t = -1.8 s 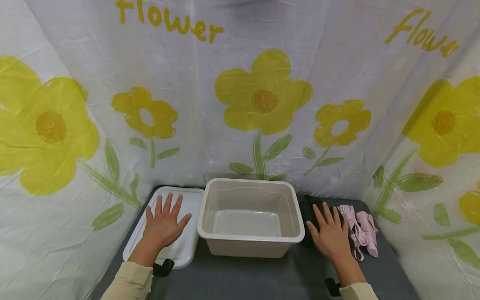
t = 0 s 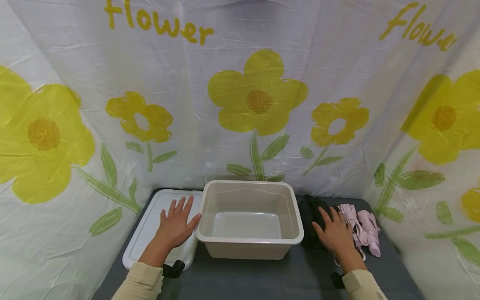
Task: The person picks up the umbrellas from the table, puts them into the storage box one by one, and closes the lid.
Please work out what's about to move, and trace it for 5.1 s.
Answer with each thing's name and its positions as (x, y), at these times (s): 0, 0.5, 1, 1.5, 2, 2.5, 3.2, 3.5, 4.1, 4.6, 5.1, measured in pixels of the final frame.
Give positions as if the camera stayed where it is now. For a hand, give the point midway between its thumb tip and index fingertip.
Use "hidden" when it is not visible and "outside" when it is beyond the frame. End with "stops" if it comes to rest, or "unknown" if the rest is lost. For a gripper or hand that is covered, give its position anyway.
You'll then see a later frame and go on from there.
small black folded umbrella: (323, 213) (323, 213) (323, 213) (323, 213) (323, 213) (322, 213) (326, 209) (325, 204) (310, 196) (286, 193) (259, 197)
left hand: (192, 205) (195, 207) (197, 208) (201, 210) (201, 211) (199, 211) stops
right hand: (312, 215) (313, 214) (313, 214) (313, 215) (312, 215) (312, 215) (316, 211) (314, 207) (301, 199) (278, 198) (255, 204)

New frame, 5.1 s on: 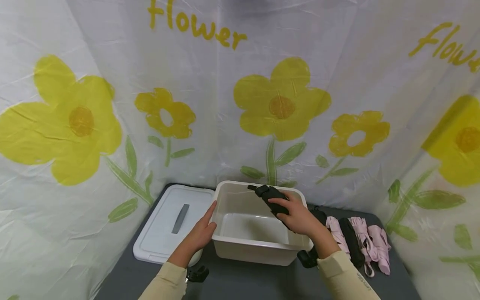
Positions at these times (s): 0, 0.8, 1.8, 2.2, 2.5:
small black folded umbrella: (275, 201) (261, 210) (245, 220) (242, 225) (234, 226)
right hand: (269, 207) (249, 211) (234, 217) (231, 219) (232, 211)

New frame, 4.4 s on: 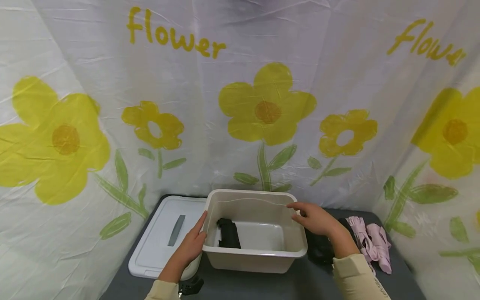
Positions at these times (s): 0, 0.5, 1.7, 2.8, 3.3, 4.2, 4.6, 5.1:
large black folded umbrella: (318, 243) (318, 243) hidden (315, 241) (320, 240) (320, 224) (310, 218) (291, 211)
right hand: (284, 211) (299, 215) unknown

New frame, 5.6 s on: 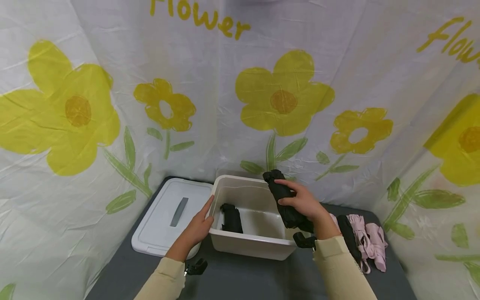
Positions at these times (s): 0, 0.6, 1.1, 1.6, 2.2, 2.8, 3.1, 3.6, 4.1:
large black folded umbrella: (286, 202) (273, 202) (266, 206) (263, 210) (260, 216) (251, 222) stops
right hand: (272, 190) (259, 195) (251, 202) (249, 206) (248, 212) (249, 204) (252, 203) (263, 205) (275, 206)

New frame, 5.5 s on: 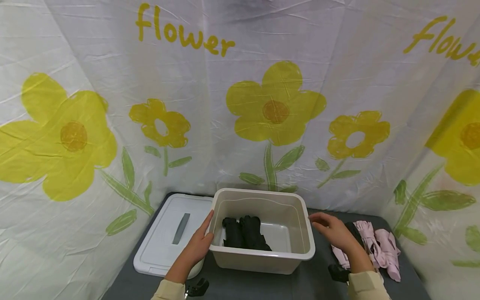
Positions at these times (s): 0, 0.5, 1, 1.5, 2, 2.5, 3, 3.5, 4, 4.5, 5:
pink folded umbrella: (340, 250) (340, 250) (340, 250) (340, 250) (340, 250) (342, 240) (340, 240) (331, 242) (331, 240) (331, 237) (331, 233)
right hand: (306, 219) (309, 226) (312, 232) (318, 234) (323, 235) (325, 237) (326, 237) (315, 238) (317, 235) (319, 230) (319, 223)

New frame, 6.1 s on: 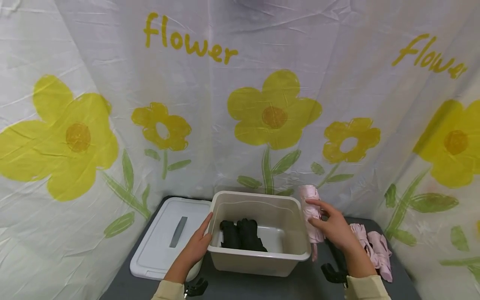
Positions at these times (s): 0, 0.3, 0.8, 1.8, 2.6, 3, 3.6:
pink folded umbrella: (312, 214) (304, 211) (292, 208) (277, 212) (270, 219) (269, 222) (270, 229)
right hand: (303, 208) (295, 206) (283, 205) (265, 212) (259, 219) (260, 222) (261, 227)

